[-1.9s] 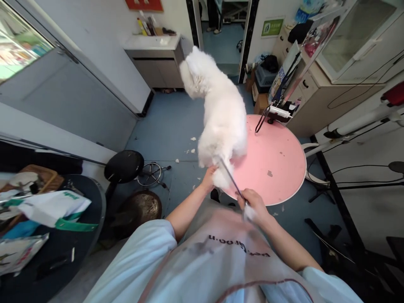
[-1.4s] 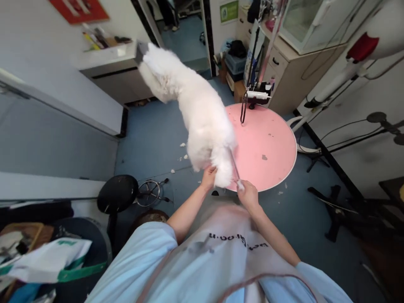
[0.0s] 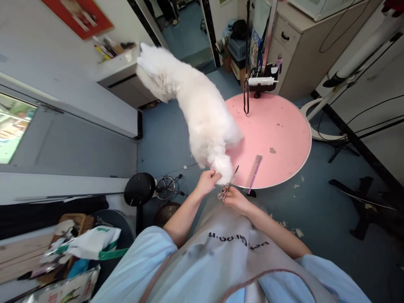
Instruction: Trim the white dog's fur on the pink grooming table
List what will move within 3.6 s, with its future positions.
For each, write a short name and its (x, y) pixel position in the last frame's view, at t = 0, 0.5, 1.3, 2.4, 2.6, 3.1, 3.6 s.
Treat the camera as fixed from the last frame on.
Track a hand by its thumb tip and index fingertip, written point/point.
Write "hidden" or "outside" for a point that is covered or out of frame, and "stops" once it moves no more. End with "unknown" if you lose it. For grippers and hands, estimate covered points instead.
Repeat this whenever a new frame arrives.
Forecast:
silver grooming scissors: (229, 183) (229, 191) (228, 187) (229, 177) (228, 178) (226, 175) (221, 172)
left hand: (223, 174)/(217, 180) (223, 175)/(219, 181) (220, 177)/(217, 182) (217, 178)/(215, 182) (216, 178)/(213, 183) (213, 178)/(208, 184) (210, 177)/(205, 183)
right hand: (220, 197)/(222, 192) (222, 207)/(222, 200) (230, 205)/(224, 197) (230, 193)/(224, 186) (231, 192)/(224, 187) (224, 189)/(220, 183) (218, 185)/(215, 177)

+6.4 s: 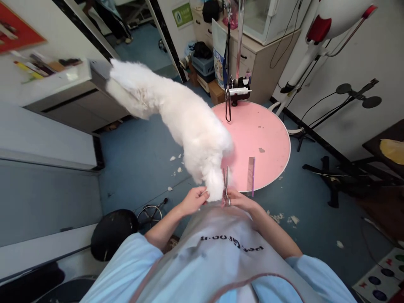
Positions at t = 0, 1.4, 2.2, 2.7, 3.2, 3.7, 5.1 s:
metal comb with purple spine: (251, 176) (251, 176) (251, 176) (251, 176) (251, 176) (221, 163) (237, 164)
silver grooming scissors: (226, 187) (219, 159) (222, 159) (224, 157) (248, 172) (246, 159) (224, 152)
fluffy white dog: (189, 125) (190, 123) (183, 121) (183, 117) (179, 112) stops
left hand: (212, 194)/(206, 200) (216, 101)/(216, 107) (235, 98)/(229, 104) (241, 97)/(233, 102) (238, 97)/(231, 103) (232, 99)/(227, 106) (227, 96)/(221, 101)
right hand: (224, 204)/(220, 198) (217, 166)/(216, 160) (211, 164)/(216, 161) (214, 164)/(220, 161) (246, 178)/(249, 181) (225, 151)/(223, 158) (217, 161)/(221, 155)

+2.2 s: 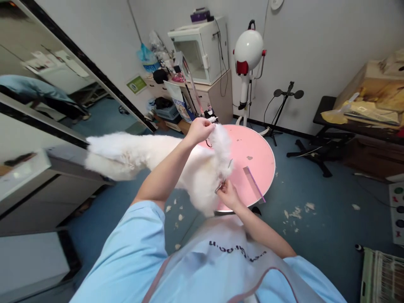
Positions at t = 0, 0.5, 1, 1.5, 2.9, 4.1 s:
metal comb with purple spine: (254, 184) (254, 184) (254, 184) (224, 182) (236, 176) (236, 176)
silver grooming scissors: (223, 178) (224, 177) (250, 180) (244, 168) (223, 172) (233, 153)
fluffy white dog: (177, 162) (176, 159) (171, 155) (171, 159) (173, 157) (177, 155)
right hand: (216, 188)/(219, 184) (219, 187)/(223, 181) (251, 186)/(255, 187) (224, 170)/(225, 177) (220, 182)/(221, 176) (235, 168)/(231, 161)

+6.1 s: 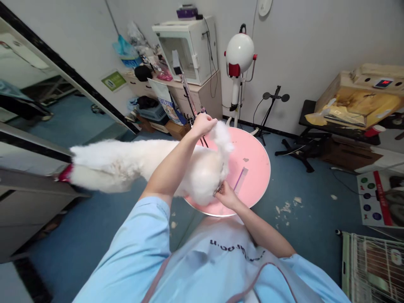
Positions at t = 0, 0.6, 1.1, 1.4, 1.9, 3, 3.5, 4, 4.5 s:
silver grooming scissors: (220, 179) (223, 171) (235, 158) (233, 159) (234, 153) (238, 153) (235, 150) (228, 151) (227, 157)
fluffy white dog: (169, 164) (169, 164) (173, 165) (174, 163) (175, 161) (190, 159) (195, 160) (189, 160) (193, 154)
left hand: (215, 122)/(211, 128) (217, 120)/(214, 126) (219, 120)/(215, 126) (221, 120)/(216, 126) (225, 122)/(220, 128) (221, 136)/(217, 145) (217, 152)/(218, 156) (202, 146)/(203, 150) (196, 137)/(196, 142)

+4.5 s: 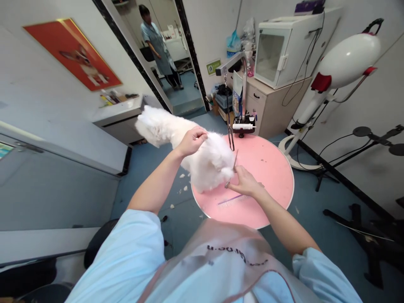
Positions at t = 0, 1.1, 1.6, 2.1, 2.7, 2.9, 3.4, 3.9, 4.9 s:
silver grooming scissors: (232, 169) (235, 173) (235, 164) (233, 165) (235, 170) (230, 175) (221, 181) (219, 186) (223, 174)
fluffy white dog: (196, 147) (191, 154) (195, 157) (192, 153) (185, 151) (183, 149) (180, 155) (196, 161) (200, 151)
left hand: (206, 135)/(206, 139) (203, 144)/(204, 148) (206, 144)/(205, 148) (208, 142)/(208, 146) (211, 136)/(211, 141) (212, 132)/(212, 138) (210, 128)/(210, 132) (196, 125)/(195, 132) (194, 126)/(192, 133)
right hand: (230, 179)/(231, 171) (234, 185)/(233, 177) (239, 177)/(237, 172) (240, 174)/(239, 169) (233, 181)/(234, 175) (226, 184)/(229, 176) (212, 187)/(219, 181) (215, 193)/(218, 188) (224, 182)/(224, 174)

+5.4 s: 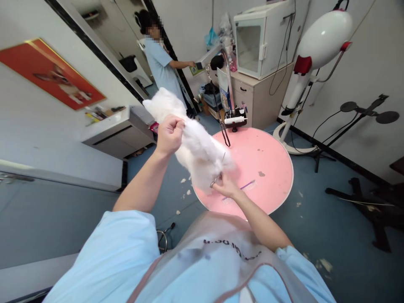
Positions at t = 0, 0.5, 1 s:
silver grooming scissors: (220, 171) (222, 166) (222, 163)
fluffy white dog: (193, 146) (190, 147) (184, 147)
left hand: (184, 120)/(183, 128) (185, 118)/(185, 123) (206, 112)/(202, 119)
right hand: (215, 182)/(215, 172) (219, 172)/(219, 167) (220, 172)/(222, 166)

